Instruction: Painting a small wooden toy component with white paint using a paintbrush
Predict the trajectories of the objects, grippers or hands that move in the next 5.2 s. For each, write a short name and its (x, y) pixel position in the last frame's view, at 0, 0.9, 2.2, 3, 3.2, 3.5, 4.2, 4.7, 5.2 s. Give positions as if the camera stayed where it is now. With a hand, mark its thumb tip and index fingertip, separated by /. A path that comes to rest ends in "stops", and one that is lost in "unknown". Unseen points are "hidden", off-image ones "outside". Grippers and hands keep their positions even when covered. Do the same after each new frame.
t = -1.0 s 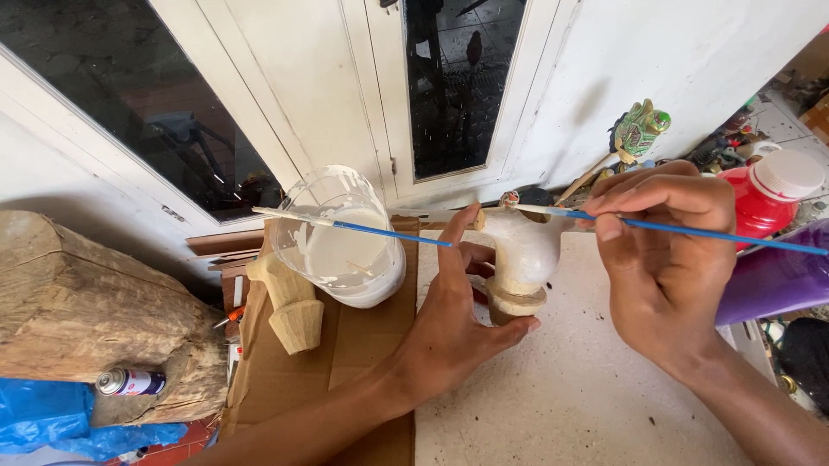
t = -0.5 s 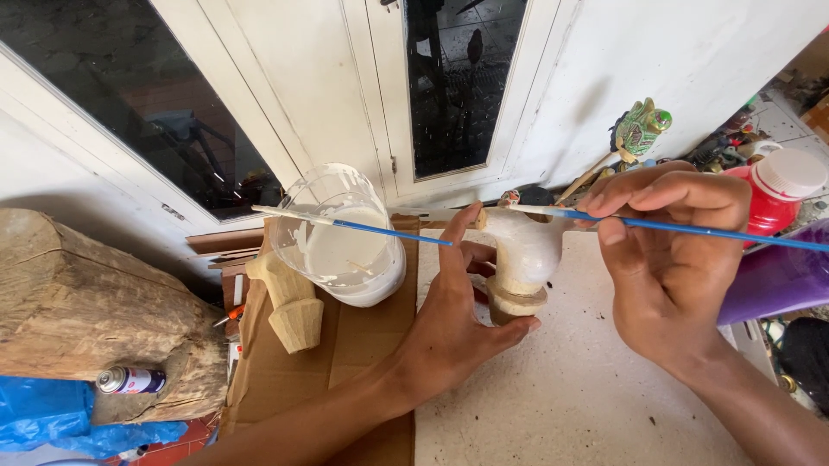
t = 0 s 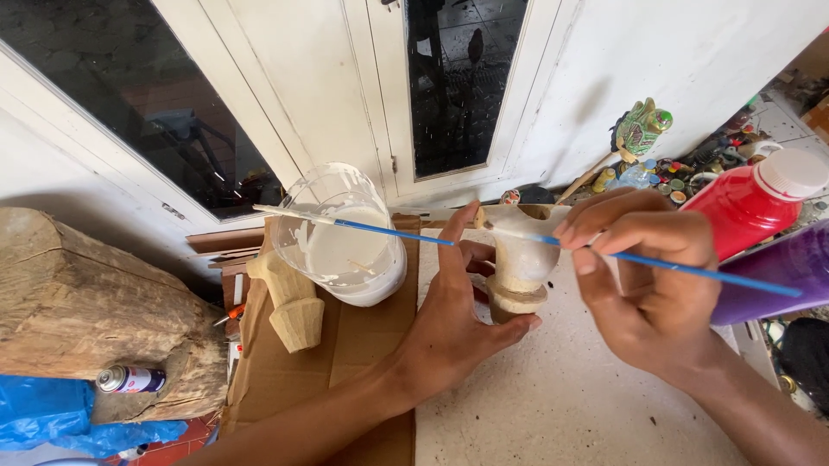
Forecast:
blue-handled paintbrush: (628, 258) (624, 275) (655, 229) (686, 232) (675, 236) (625, 284) (584, 310) (644, 306) (668, 260)
right hand: (577, 250)/(604, 244) (575, 256)/(586, 268) (614, 217)/(639, 210) (652, 208)/(678, 206) (641, 217)/(664, 213) (570, 267)/(575, 281) (544, 291)/(535, 287) (598, 262)/(594, 279) (634, 240)/(632, 251)

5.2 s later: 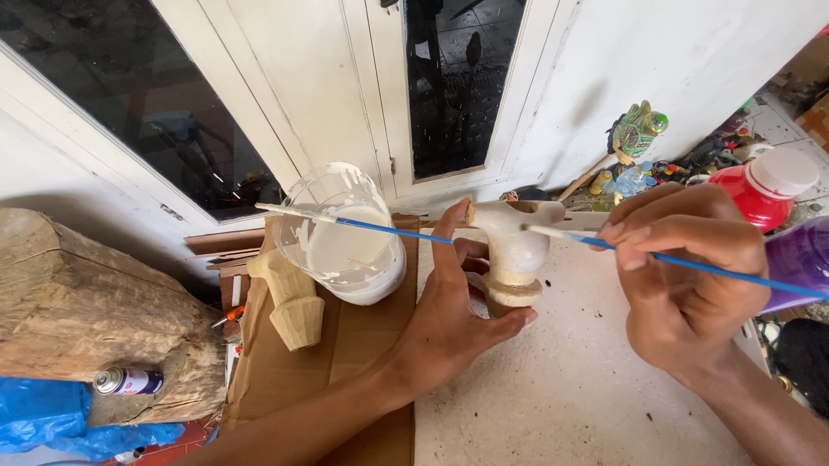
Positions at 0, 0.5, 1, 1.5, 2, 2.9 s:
blue-handled paintbrush: (663, 258) (679, 260) (671, 261) (675, 246) (683, 251) (551, 302)
right hand: (630, 238)/(629, 248) (638, 228)/(636, 241) (630, 229)/(624, 242) (648, 224)/(641, 240) (633, 213)/(637, 226) (530, 295)/(517, 289)

